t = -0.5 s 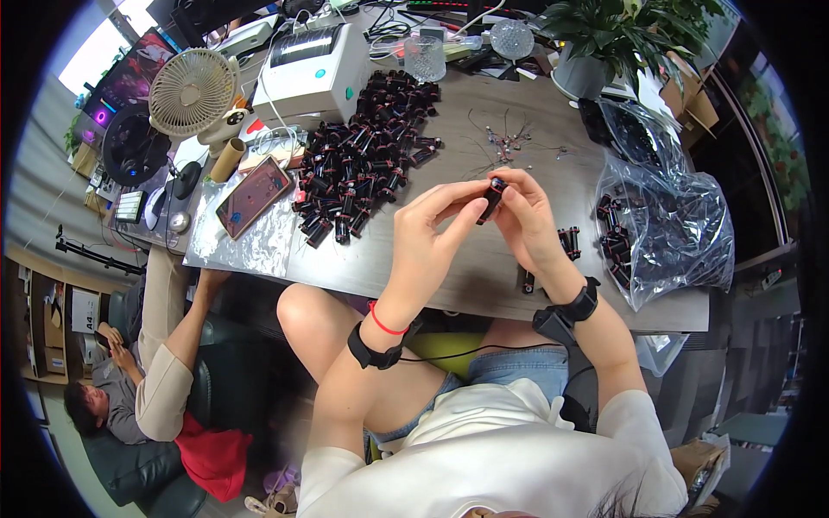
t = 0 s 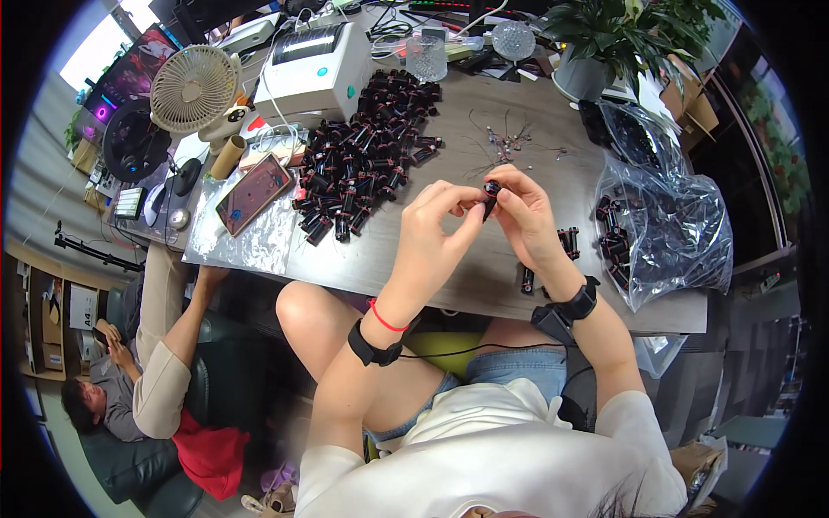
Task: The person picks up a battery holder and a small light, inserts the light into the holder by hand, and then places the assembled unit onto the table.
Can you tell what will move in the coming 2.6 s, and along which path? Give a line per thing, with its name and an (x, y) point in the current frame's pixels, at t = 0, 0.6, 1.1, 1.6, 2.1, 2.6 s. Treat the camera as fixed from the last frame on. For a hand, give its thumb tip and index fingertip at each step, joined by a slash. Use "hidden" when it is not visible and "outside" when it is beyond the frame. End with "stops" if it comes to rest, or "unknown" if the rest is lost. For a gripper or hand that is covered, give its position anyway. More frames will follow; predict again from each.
small LED light with thin wire leads: (562, 153) (562, 153) (562, 153) (562, 153) (529, 167) (565, 138)
left hand: (479, 209)/(477, 198) (477, 209)/(474, 205) (489, 225)/(485, 191) (361, 147)/(354, 132) (533, 272)/(540, 239) (547, 287)/(551, 275)
right hand: (498, 195)/(489, 180) (496, 197)/(485, 185) (484, 198)/(486, 201) (538, 158)/(537, 153) (527, 166)/(533, 161) (554, 141)/(557, 138)

